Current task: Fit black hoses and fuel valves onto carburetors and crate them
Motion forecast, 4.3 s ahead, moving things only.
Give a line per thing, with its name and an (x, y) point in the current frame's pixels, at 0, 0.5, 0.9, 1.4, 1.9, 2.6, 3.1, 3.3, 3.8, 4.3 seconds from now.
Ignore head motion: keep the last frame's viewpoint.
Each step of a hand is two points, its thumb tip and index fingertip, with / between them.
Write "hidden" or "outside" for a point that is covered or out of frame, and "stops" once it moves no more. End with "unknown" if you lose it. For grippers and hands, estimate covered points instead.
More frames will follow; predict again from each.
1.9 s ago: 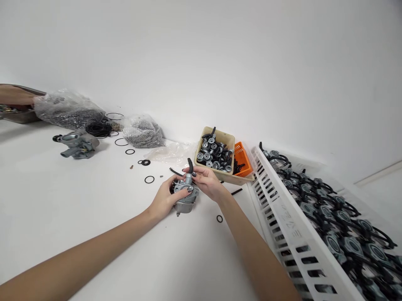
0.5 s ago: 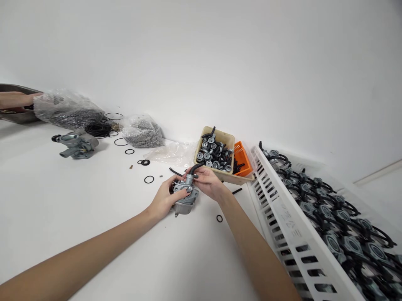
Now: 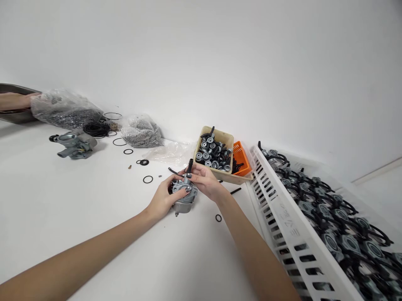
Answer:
right hand: (187, 176)/(185, 170) (192, 174)/(185, 167) (193, 178)/(185, 169) (191, 178)/(183, 166) (185, 177)/(180, 165) (192, 179)/(185, 165) (184, 178)/(181, 162) stops

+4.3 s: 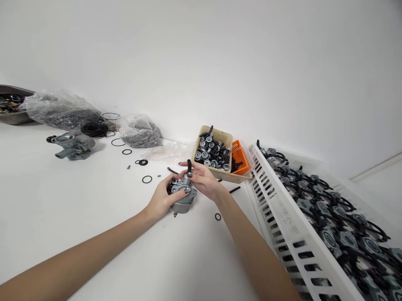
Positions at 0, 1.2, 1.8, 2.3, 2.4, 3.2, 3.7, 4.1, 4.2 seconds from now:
right hand: (187, 177)/(180, 164) (186, 178)/(180, 163) (185, 174)/(180, 165) (183, 175)/(181, 168) (183, 175)/(181, 168) (191, 166)/(184, 162) (186, 168)/(186, 164) (193, 162)/(187, 158) (196, 161)/(188, 155)

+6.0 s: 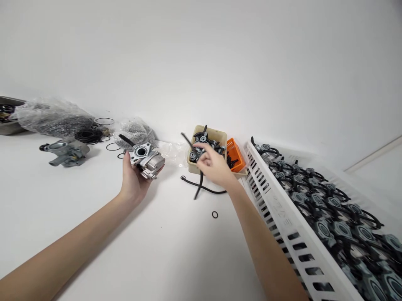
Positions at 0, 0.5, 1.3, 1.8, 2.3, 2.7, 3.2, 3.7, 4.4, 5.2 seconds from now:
grey metal carburetor: (148, 160) (152, 164) (150, 166) (151, 168) (151, 169) (151, 170) (151, 171) (151, 171) (152, 168) (156, 171)
valve cap with black elbow: (129, 142) (135, 142) (133, 145) (135, 145) (136, 147) (136, 147) (137, 148) (137, 147) (135, 145) (139, 145)
black rubber hose: (201, 163) (226, 131) (208, 152) (207, 174) (210, 178) (209, 190) (206, 204) (197, 217) (206, 200) (194, 140)
left hand: (126, 151)/(150, 148) (127, 152)/(152, 151) (137, 156)/(149, 159) (138, 157)/(150, 160) (139, 159)/(147, 160) (140, 159)/(147, 161) (144, 159)/(143, 161) (144, 158)/(142, 160) (142, 158)/(147, 161) (145, 161)/(153, 160)
right hand: (200, 162)/(193, 149) (222, 137)/(224, 140) (198, 152)/(200, 154) (174, 167)/(173, 182) (170, 173)/(161, 168) (170, 178)/(158, 171) (168, 178)/(158, 168) (167, 180)/(158, 169) (167, 178)/(166, 186) (170, 169)/(188, 150)

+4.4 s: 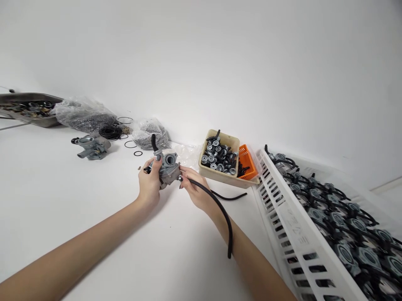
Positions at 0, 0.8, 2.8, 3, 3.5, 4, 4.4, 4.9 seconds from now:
grey metal carburetor: (167, 168) (171, 171) (181, 189) (183, 189) (186, 188) (166, 166) stops
valve cap with black elbow: (155, 145) (158, 145) (187, 159) (188, 160) (190, 159) (165, 145) stops
black rubber hose: (220, 206) (210, 145) (158, 170) (158, 176) (168, 195) (179, 177) (179, 175) (180, 174)
left hand: (160, 158)/(163, 161) (163, 160)/(168, 160) (174, 160)/(186, 173) (174, 162)/(190, 176) (175, 172)/(196, 178) (175, 164)/(161, 154) stops
right hand: (182, 179)/(179, 186) (186, 170)/(202, 153) (183, 202)/(185, 152) (188, 200)/(190, 152) (194, 197)/(194, 152) (181, 181)/(185, 180) (190, 178)/(179, 177) (190, 178)/(180, 180)

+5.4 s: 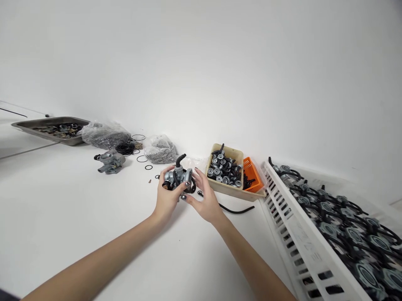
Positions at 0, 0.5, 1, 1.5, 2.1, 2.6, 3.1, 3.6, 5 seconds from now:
grey metal carburetor: (179, 180) (183, 183) (183, 185) (184, 185) (191, 200) (191, 206) (185, 181) (194, 175) (295, 172)
valve cap with black elbow: (179, 161) (183, 162) (184, 163) (187, 163) (196, 173) (202, 180) (185, 158) (191, 156) hidden
black rubber hose: (193, 186) (197, 188) (196, 189) (196, 188) (196, 212) (193, 222) (196, 183) (207, 180) hidden
left hand: (188, 180)/(174, 167) (178, 174)/(179, 170) (180, 175)/(179, 169) (184, 177)/(180, 168) (190, 185)/(201, 186) (186, 181)/(206, 193) (173, 169)/(180, 167) (177, 170)/(180, 160) (193, 184)/(194, 184)
right hand: (185, 196)/(195, 170) (190, 191)/(194, 170) (192, 190)/(194, 171) (193, 188)/(195, 173) (205, 175)/(201, 166) (202, 178)/(201, 176) (183, 200)/(196, 165) (194, 187)/(204, 161) (304, 179)/(299, 165)

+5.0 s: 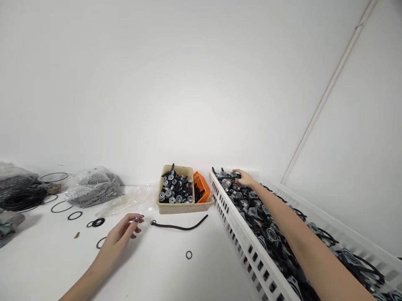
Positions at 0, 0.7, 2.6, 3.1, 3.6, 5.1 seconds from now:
right hand: (237, 181)/(233, 171) (238, 168)/(237, 164) unknown

